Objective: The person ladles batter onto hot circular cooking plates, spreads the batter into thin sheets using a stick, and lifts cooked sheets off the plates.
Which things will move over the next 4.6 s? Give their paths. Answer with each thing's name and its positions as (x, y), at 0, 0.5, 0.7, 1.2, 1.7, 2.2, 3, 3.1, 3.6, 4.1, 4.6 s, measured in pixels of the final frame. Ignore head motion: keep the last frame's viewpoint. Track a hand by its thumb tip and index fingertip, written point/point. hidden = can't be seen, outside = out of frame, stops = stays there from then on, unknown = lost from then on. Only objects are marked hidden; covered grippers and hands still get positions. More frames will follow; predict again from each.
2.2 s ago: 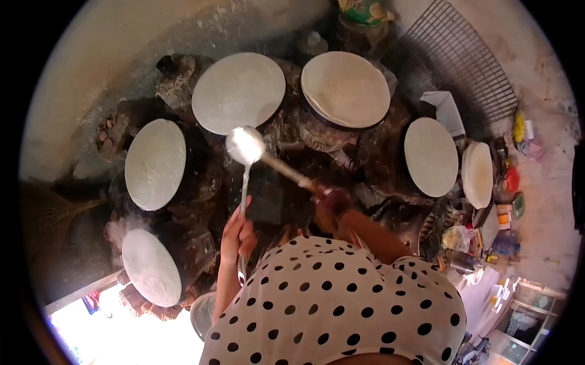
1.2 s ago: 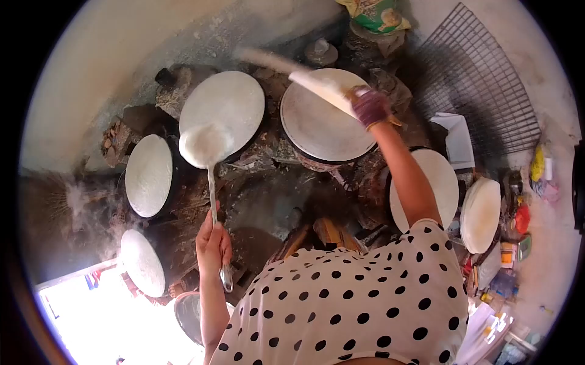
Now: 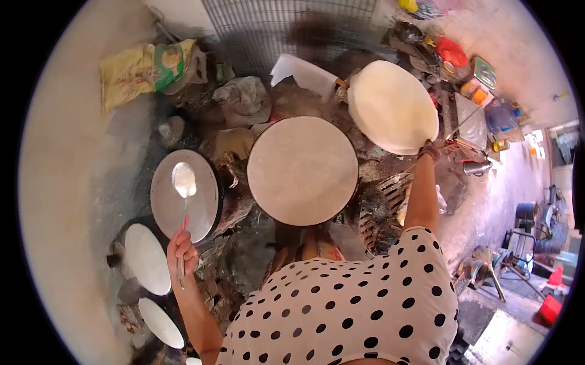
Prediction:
metal ladle: (184, 183) (142, 180) (170, 175) (146, 180) (128, 225) (132, 271) (150, 287) (150, 290) (152, 289) (150, 289) (157, 292)
long flat wooden spreading stick: (454, 130) (239, 140) (213, 184) (202, 186) (199, 189) (202, 171) (179, 191) (188, 173) (178, 196) (180, 193) (178, 189)
left hand: (178, 231)/(187, 219) (151, 222)/(154, 210) (176, 205)/(179, 196) (159, 209)/(153, 197) (150, 253)/(147, 243) (165, 298)/(161, 290) (182, 308)/(185, 305) (183, 310)/(185, 306) (183, 308)/(185, 305) (181, 307)/(182, 304) (187, 310)/(188, 307)
right hand: (431, 132)/(430, 133) (279, 180)/(274, 163) (242, 201)/(238, 188) (216, 214)/(216, 203) (211, 207)/(213, 198) (218, 188)/(221, 181) (196, 194)/(195, 184) (198, 186)/(200, 177) (199, 194)/(194, 184) (199, 181)/(193, 178) (196, 176)/(188, 171)

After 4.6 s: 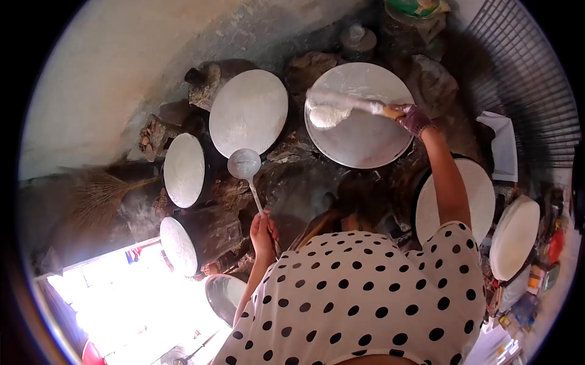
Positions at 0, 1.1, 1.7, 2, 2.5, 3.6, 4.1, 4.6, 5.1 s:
metal ladle: (245, 167) (245, 202) (221, 219) (228, 215) (241, 207) (267, 193) (260, 200) (304, 176) (331, 131)
long flat wooden spreading stick: (367, 106) (343, 130) (331, 166) (379, 165) (397, 159) (387, 154) (375, 138) (378, 143) (356, 151)
left hand: (264, 215)/(268, 213) (263, 247)/(270, 245) (238, 259)/(243, 258) unknown
right hand: (399, 120)/(394, 107) (354, 166)/(355, 167) (333, 186)/(328, 194) (364, 185)/(365, 190) (391, 184)/(387, 188) (383, 172)/(386, 163) (387, 160)/(387, 154) (390, 174)/(392, 163) (363, 183)/(365, 176)

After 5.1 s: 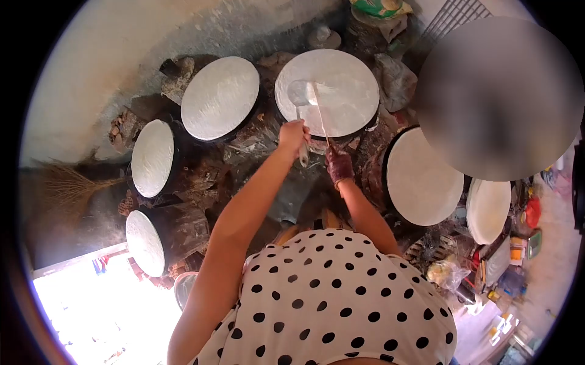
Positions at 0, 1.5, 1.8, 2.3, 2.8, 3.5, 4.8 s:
metal ladle: (301, 96) (158, 251) (145, 250) (154, 260) (153, 252) (242, 203) (330, 194)
long flat wooden spreading stick: (323, 123) (207, 146) (177, 136) (170, 154) (118, 270) (185, 322) (471, 194)
left hand: (301, 119)/(305, 124) (180, 278)/(182, 269) (167, 278)/(167, 269) (171, 277)/(171, 270) (170, 274)/(172, 266) (233, 241)/(244, 234) (312, 237)/(322, 228)
right hand: (331, 152)/(333, 147) (229, 167)/(235, 161) (183, 156)/(191, 153) (173, 175)/(180, 172) (125, 249)/(126, 245) (198, 280)/(199, 273) (455, 204)/(453, 206)

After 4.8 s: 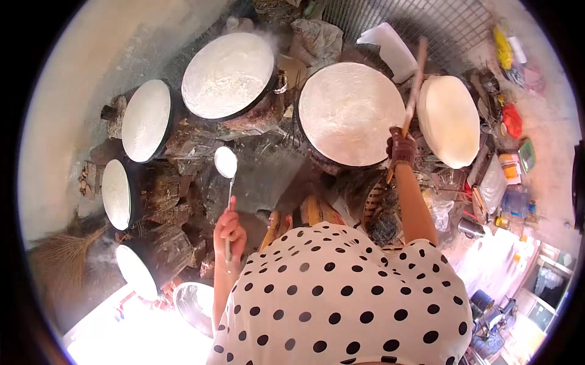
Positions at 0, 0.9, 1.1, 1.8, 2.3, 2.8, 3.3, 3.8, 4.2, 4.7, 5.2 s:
metal ladle: (226, 165) (202, 190) (195, 203) (224, 225) (248, 236) (247, 237) (217, 290) (236, 290) stops
long flat wooden spreading stick: (409, 111) (307, 90) (292, 73) (287, 182) (297, 168) (301, 166) (269, 213) (224, 222) (205, 256) (158, 255) (127, 280)
left hand: (223, 213)/(231, 201) (205, 236)/(209, 226) (195, 247)/(197, 235) (218, 256)/(223, 249) (237, 259)/(243, 255) (237, 259)/(243, 255) (222, 298)/(222, 294) (239, 284)/(244, 283) (195, 349)/(186, 342) (131, 343)/(129, 338) (99, 310)/(100, 305)
right hand: (394, 129)/(392, 132) (287, 112)/(289, 105) (276, 100)/(279, 103) (300, 181)/(305, 181) (304, 161)/(309, 156) (311, 155)/(313, 151) (285, 210)/(289, 204) (242, 219)/(243, 215) (218, 248)/(217, 244) (158, 249)/(158, 250) (123, 270)/(125, 268)

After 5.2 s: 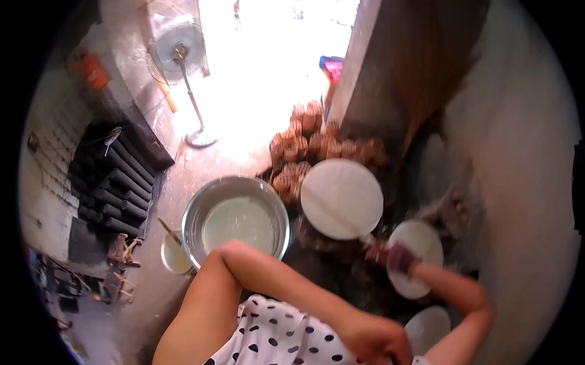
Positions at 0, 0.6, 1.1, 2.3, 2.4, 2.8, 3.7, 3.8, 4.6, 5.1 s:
long flat wooden spreading stick: (358, 233) (396, 207) (369, 225) (341, 228) (345, 226) (353, 221) (374, 238) (388, 262) outside outside
thin round cooked sheet with a golden streak: (416, 251) (416, 251) (416, 251) (416, 251) (419, 258) (429, 254) (374, 315) (337, 338) hidden hidden
left hand: outside (274, 283)/(282, 285) (288, 304)/(287, 303) (331, 280)/(331, 287) (336, 278)/(336, 285) (348, 274)/(347, 281) (339, 291)/(334, 299) (338, 303)/(332, 309) outside outside
right hand: (373, 253)/(371, 249) (383, 214)/(382, 216) (355, 231)/(355, 233) (391, 279)/(409, 267) (392, 277)/(404, 267) (417, 273)/(420, 272) (346, 329)/(350, 325) (334, 343)/(337, 341) unknown

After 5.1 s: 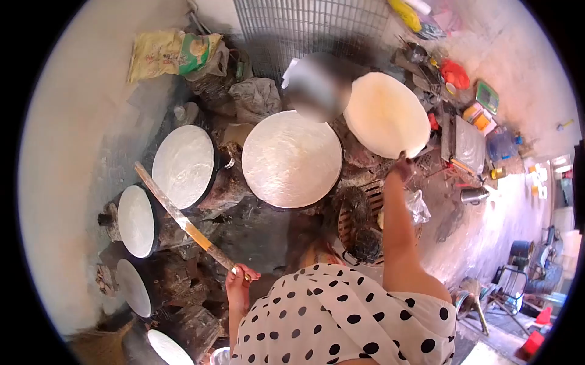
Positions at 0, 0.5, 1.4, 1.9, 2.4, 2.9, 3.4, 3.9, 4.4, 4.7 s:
metal ladle: (259, 340) (259, 340) outside (240, 364) (240, 363) outside outside (165, 347) (118, 287) (126, 263)
long flat wooden spreading stick: (185, 223) (195, 318) (224, 359) (224, 355) (235, 357) outside outside (167, 330) (126, 258) (132, 259)
left hand: (237, 267)/(247, 271) (247, 332)/(248, 329) outside outside outside/(241, 364) outside outside (172, 356)/(170, 350) (125, 302)/(124, 297) (133, 277)/(134, 278)
right hand: (408, 151)/(402, 156) (224, 324)/(221, 323) (224, 359)/(224, 357) (223, 356)/(223, 352) (234, 353)/(231, 352) outside outside (171, 321)/(163, 323) (139, 260)/(133, 256) (138, 256)/(135, 252)

